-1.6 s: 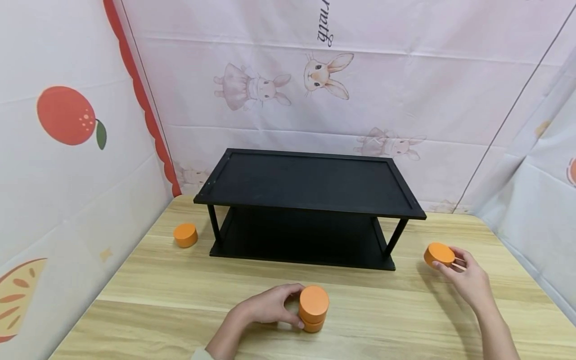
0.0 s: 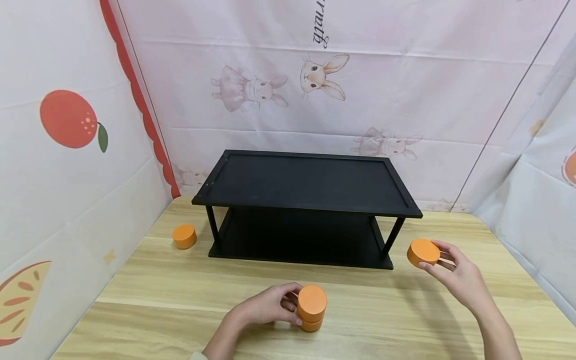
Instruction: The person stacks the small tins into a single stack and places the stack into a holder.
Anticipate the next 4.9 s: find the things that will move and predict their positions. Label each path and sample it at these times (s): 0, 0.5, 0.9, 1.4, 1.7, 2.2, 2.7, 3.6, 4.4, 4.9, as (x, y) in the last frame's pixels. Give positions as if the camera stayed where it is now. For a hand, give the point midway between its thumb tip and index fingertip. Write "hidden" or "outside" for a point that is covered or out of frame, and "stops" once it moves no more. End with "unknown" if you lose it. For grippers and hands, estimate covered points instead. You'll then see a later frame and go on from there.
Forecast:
small round orange tin: (423, 254) (415, 253) (404, 255) (396, 257) (391, 258) (383, 260) (375, 264) (361, 267) (353, 270) (350, 271)
right hand: (421, 251) (413, 250) (401, 252) (393, 255) (387, 256) (378, 259) (372, 262) (357, 265) (349, 268) (347, 269)

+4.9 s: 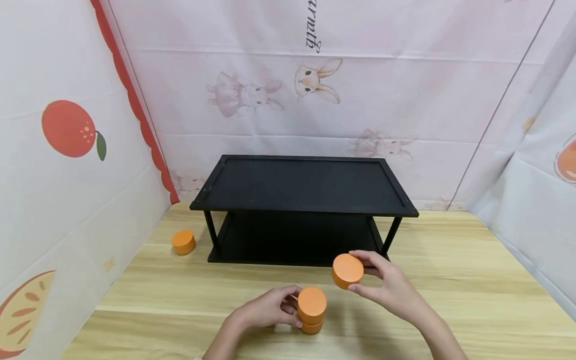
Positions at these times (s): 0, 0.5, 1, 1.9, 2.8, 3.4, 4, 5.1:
small round orange tin: (347, 271) (340, 273) (332, 279) (319, 289) (314, 294) stops
right hand: (344, 270) (336, 271) (328, 276) (316, 286) (310, 290) (309, 292) (308, 293) (313, 308)

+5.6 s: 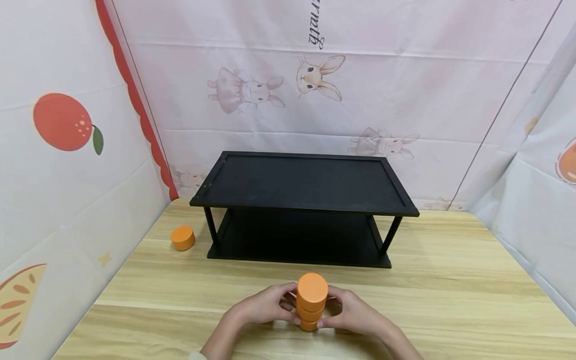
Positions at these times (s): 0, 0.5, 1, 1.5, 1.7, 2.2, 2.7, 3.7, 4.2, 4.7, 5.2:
left hand: (301, 308) (301, 308) (299, 308) (300, 309) (300, 308) (287, 295) (266, 279) (217, 248) (186, 233) (175, 232) (172, 237)

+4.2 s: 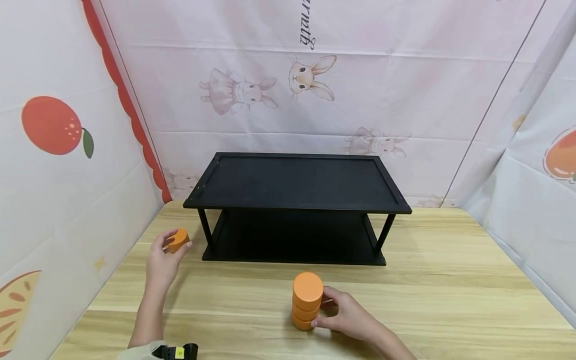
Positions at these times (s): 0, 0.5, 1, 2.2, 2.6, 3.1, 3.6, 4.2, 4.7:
left hand: (180, 235) (168, 235) (166, 239) (171, 241) (170, 241) (168, 243) (167, 243) (168, 241) (171, 241)

